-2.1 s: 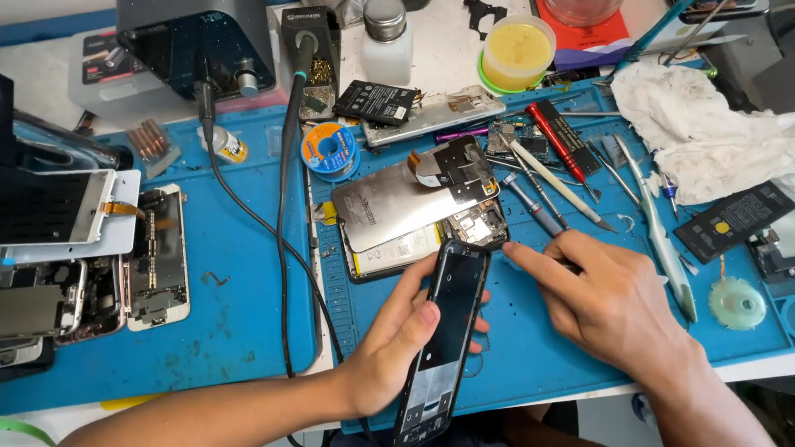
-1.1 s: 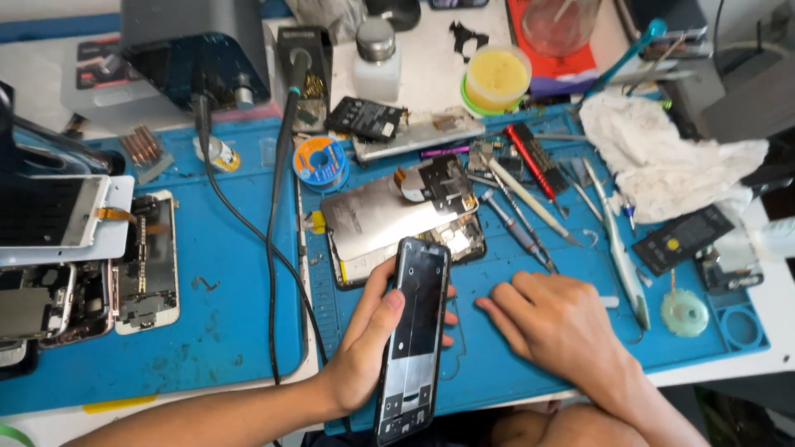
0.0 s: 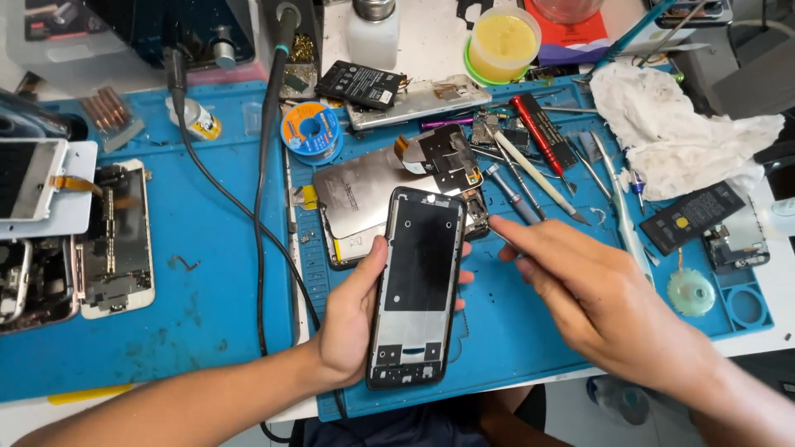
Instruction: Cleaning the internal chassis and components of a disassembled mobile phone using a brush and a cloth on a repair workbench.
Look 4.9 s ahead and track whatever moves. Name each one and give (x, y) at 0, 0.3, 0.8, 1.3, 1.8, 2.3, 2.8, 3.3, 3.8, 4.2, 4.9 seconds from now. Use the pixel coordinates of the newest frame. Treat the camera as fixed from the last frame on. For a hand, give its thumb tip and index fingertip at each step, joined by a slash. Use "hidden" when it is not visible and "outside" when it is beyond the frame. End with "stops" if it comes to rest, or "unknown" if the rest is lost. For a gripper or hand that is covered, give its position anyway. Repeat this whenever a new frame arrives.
silver metal tweezers: (547, 271) (511, 260) (494, 260) (491, 267) (483, 284) (510, 295) (509, 297) (479, 296) (492, 299) (508, 302) (557, 288)
left hand: (382, 235)/(464, 245) (389, 239)/(463, 241) (380, 235)/(464, 246) (376, 231)/(468, 259) (375, 234)/(465, 249) (377, 241)/(462, 259) (383, 244)/(461, 257) (384, 242)/(462, 257) (386, 243)/(462, 257) (388, 244)/(460, 256) (399, 249)/(454, 245)
right hand: (529, 273)/(494, 225) (519, 280)/(510, 247) (510, 273)/(504, 257) (506, 278)/(496, 257) (499, 288)/(486, 276) (492, 302)/(486, 292) (485, 307)/(487, 293) (492, 311)/(492, 294) (514, 302)/(505, 296) (537, 298)/(521, 294) (524, 297)/(500, 284)

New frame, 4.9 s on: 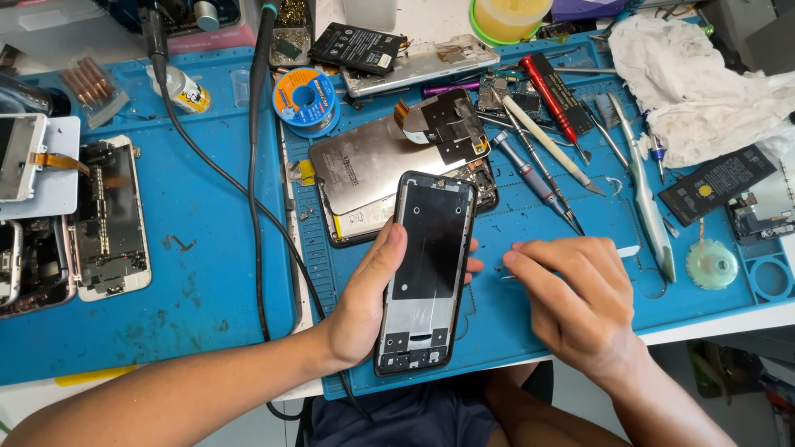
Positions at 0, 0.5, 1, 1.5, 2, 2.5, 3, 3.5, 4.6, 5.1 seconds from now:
black phone chassis frame: (425, 273) (427, 273) (427, 274) (427, 276) (427, 277) (426, 263) (423, 262) (423, 258) (418, 256) (411, 254)
silver metal tweezers: (569, 263) (550, 288) hidden hidden hidden (531, 229) (542, 236) (572, 319) (571, 310) (544, 328)
left hand: (400, 225)/(459, 220) (403, 225)/(458, 223) (405, 227)/(460, 226) (406, 227)/(460, 229) (408, 227)/(462, 226) (432, 244)/(454, 209) (399, 247)/(459, 227) (441, 291)/(463, 222) (435, 254)/(456, 221) (429, 252)/(448, 215)
right hand: (533, 273)/(507, 260) (502, 286)/(499, 275) (541, 308)/(536, 289) (502, 300)/(508, 286) (535, 263)/(518, 235) (552, 247)/(545, 215) (536, 261)/(527, 243) (544, 273)/(562, 251) (504, 289)/(513, 280) (497, 305)/(496, 299)

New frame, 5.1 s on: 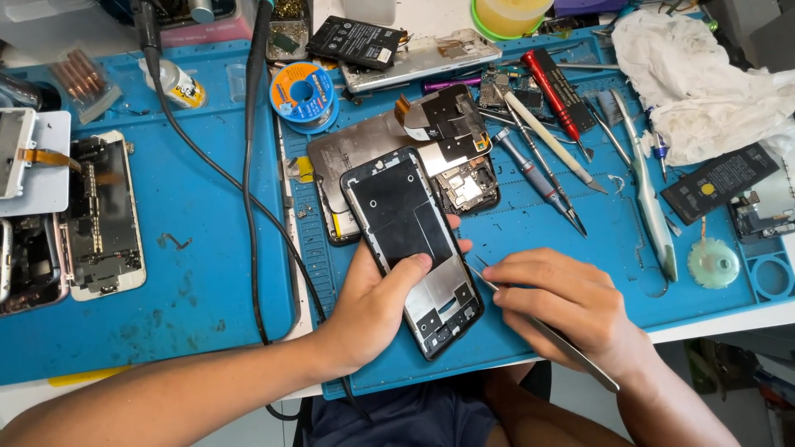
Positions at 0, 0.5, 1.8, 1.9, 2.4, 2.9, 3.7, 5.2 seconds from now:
black phone chassis frame: (411, 253) (412, 254) (425, 260) (425, 260) (427, 260) (429, 262) (435, 270) (446, 323)
silver metal tweezers: (547, 328) (543, 330) (520, 326) (522, 322) (537, 330) (525, 315) (545, 327) (555, 339)
left hand: (429, 251)/(449, 213) (429, 250)/(446, 212) (441, 260)/(460, 222) (441, 261)/(454, 219) (444, 260)/(455, 215) (444, 263)/(457, 218) (454, 279)/(474, 231) (439, 288)/(465, 214)
right hand: (499, 304)/(498, 299) (492, 306)/(501, 300) (481, 292)/(481, 286) (483, 290)/(480, 284) (494, 298)/(493, 293) (488, 284)/(484, 278) (507, 286)/(498, 290) (508, 290)/(516, 300)

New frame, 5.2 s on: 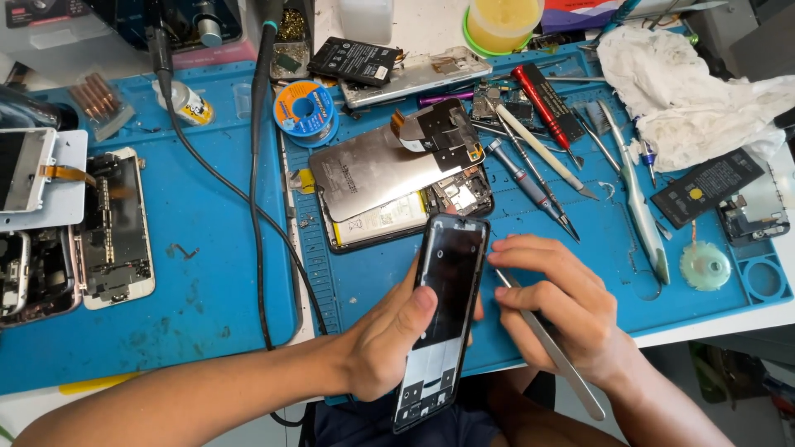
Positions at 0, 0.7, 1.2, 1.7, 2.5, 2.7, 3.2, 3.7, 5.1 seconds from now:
black phone chassis frame: (440, 323) (435, 318) (439, 319) (439, 323) (430, 305) (436, 312) (430, 287) (430, 287) (427, 300)
silver metal tweezers: (545, 338) (543, 330) (555, 327) (554, 330) (563, 300) (620, 277) (611, 200) (565, 210) (565, 210)
white and green toothbrush: (634, 191) (634, 191) (634, 191) (634, 191) (634, 191) (634, 191) (634, 191) (634, 191) (551, 239)
left hand: (431, 289)/(458, 219) (407, 267)/(478, 313) (425, 281)/(444, 203) (429, 283)/(451, 206) (408, 250)/(469, 262) (414, 263)/(469, 247) (395, 243)/(472, 246) (392, 239)/(470, 246) (388, 242)/(479, 269)
right hand: (500, 292)/(508, 301) (494, 299)/(500, 295) (505, 284)/(510, 279) (508, 277)/(511, 277) (504, 246)/(518, 248) (541, 231)/(539, 236) (589, 249)/(602, 220) (606, 206)/(625, 197) (568, 267)/(556, 230)

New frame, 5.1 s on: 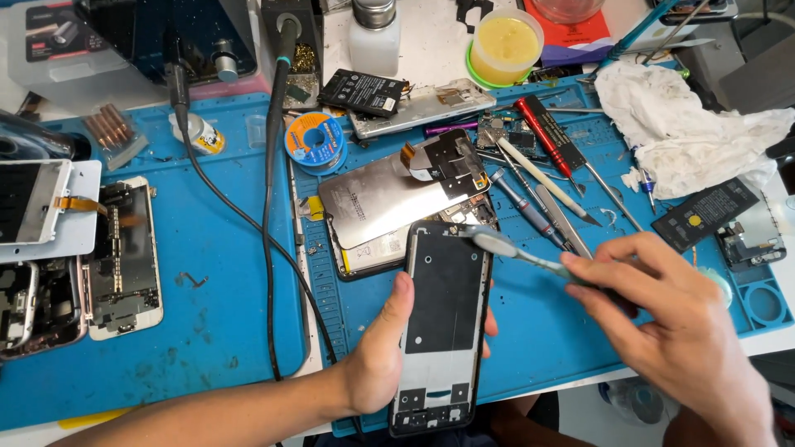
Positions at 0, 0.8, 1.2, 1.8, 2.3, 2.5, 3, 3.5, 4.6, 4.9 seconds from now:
black phone chassis frame: (440, 329) (449, 327) (444, 327) (432, 300) (424, 293) (404, 275) (397, 264) (392, 259) (384, 249) (385, 249)
white and green toothbrush: (559, 267) (562, 356) (558, 364) (556, 317) (543, 355) (537, 315) (543, 343) (534, 354) (523, 354) (516, 357)
left hand: (402, 272)/(489, 296) (414, 293)/(494, 318) (407, 292)/(490, 309) (388, 275)/(466, 264) (375, 267)/(457, 262) (356, 256)/(442, 246) (428, 304)/(457, 258) (424, 283)/(445, 242) (410, 259)/(425, 223) (411, 259)/(431, 223)
right hand: (577, 295)/(564, 259) (594, 378)/(556, 336) (585, 381)/(552, 356) (582, 348)/(550, 308) (575, 377)/(534, 346) (567, 341)/(536, 305) (579, 368)/(540, 330) (556, 381)/(524, 338) (537, 383)/(508, 340) (530, 383)/(502, 347)

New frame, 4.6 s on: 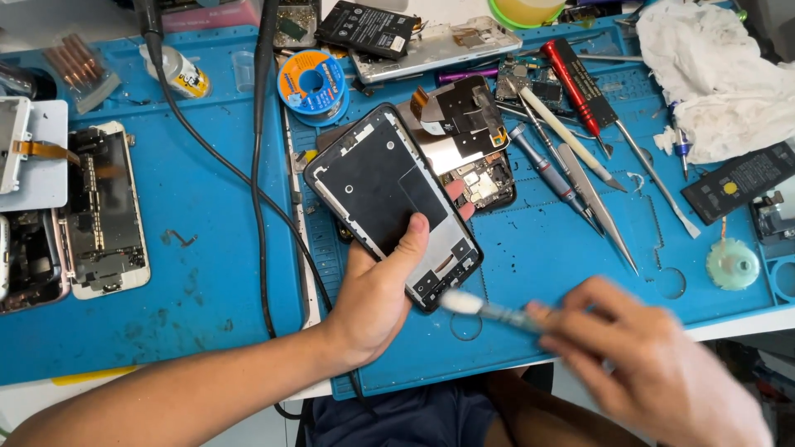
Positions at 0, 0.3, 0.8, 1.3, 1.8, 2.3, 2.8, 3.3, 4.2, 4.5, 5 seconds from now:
black phone chassis frame: (393, 207) (393, 207) (393, 209) (398, 208) (396, 208) (395, 209) (396, 210) (401, 211) (398, 211) (430, 239) (488, 294)
white and green toothbrush: (537, 323) (529, 326) (538, 306) (519, 330) (521, 324) (558, 292) (548, 302) (540, 310) (586, 270) (557, 292) (535, 310)
left hand: (421, 219)/(438, 179) (423, 219)/(445, 180) (419, 219)/(445, 190) (422, 218)/(439, 189) (423, 218)/(458, 193) (421, 218)/(450, 188) (425, 219)/(455, 196) (426, 220)/(464, 199) (426, 216)/(452, 186) (446, 240)/(491, 225) (409, 284)/(526, 300)
right hand: (550, 352)/(522, 308) (543, 353)/(515, 315) (551, 336)/(525, 296) (535, 349)/(502, 323) (538, 340)/(506, 316) (575, 319)/(545, 279) (564, 322)/(533, 296) (558, 328)/(526, 303) (625, 290)/(586, 261) (594, 302)/(557, 278) (589, 321)/(542, 302)

